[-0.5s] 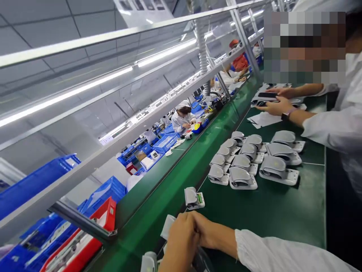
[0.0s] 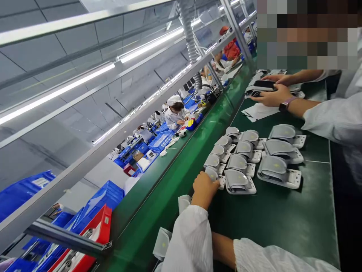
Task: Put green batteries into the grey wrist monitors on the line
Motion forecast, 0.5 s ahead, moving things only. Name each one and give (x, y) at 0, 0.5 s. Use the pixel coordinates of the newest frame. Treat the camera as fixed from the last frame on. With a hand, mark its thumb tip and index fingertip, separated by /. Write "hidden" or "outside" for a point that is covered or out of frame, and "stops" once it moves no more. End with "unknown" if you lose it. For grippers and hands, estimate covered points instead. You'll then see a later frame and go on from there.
grey wrist monitor: (213, 176) (167, 234)
left hand: (220, 183)/(208, 178) (172, 243)/(163, 231)

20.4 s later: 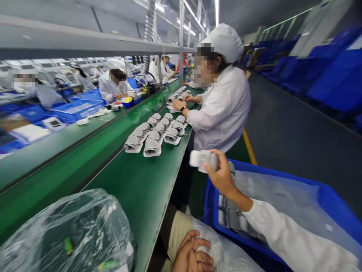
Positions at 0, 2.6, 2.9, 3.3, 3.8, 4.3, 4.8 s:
grey wrist monitor: (134, 144) hidden (104, 167) (52, 208) (59, 211) (63, 210) (63, 210)
green battery: hidden hidden hidden (84, 193) (75, 204) (73, 212) (74, 213)
green battery: hidden hidden hidden (97, 197) (90, 195) (88, 202) (91, 201)

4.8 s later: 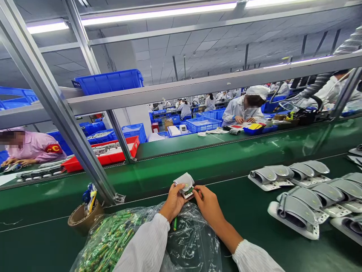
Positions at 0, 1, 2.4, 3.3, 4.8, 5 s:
grey wrist monitor: (185, 185) (185, 181) (185, 182) (192, 185) stops
green battery: (200, 195) (210, 202) (204, 187) (193, 195) (194, 193) (197, 192)
left hand: (185, 184)/(183, 180) (187, 185)/(182, 179) (185, 188)/(183, 181) (189, 192)/(188, 181) (194, 195)/(184, 181) (194, 195)/(183, 180)
right hand: (194, 190)/(192, 190) (208, 194)/(204, 186) (201, 186)/(199, 188) (197, 202)/(188, 193) (197, 192)/(197, 192) (201, 189)/(199, 189)

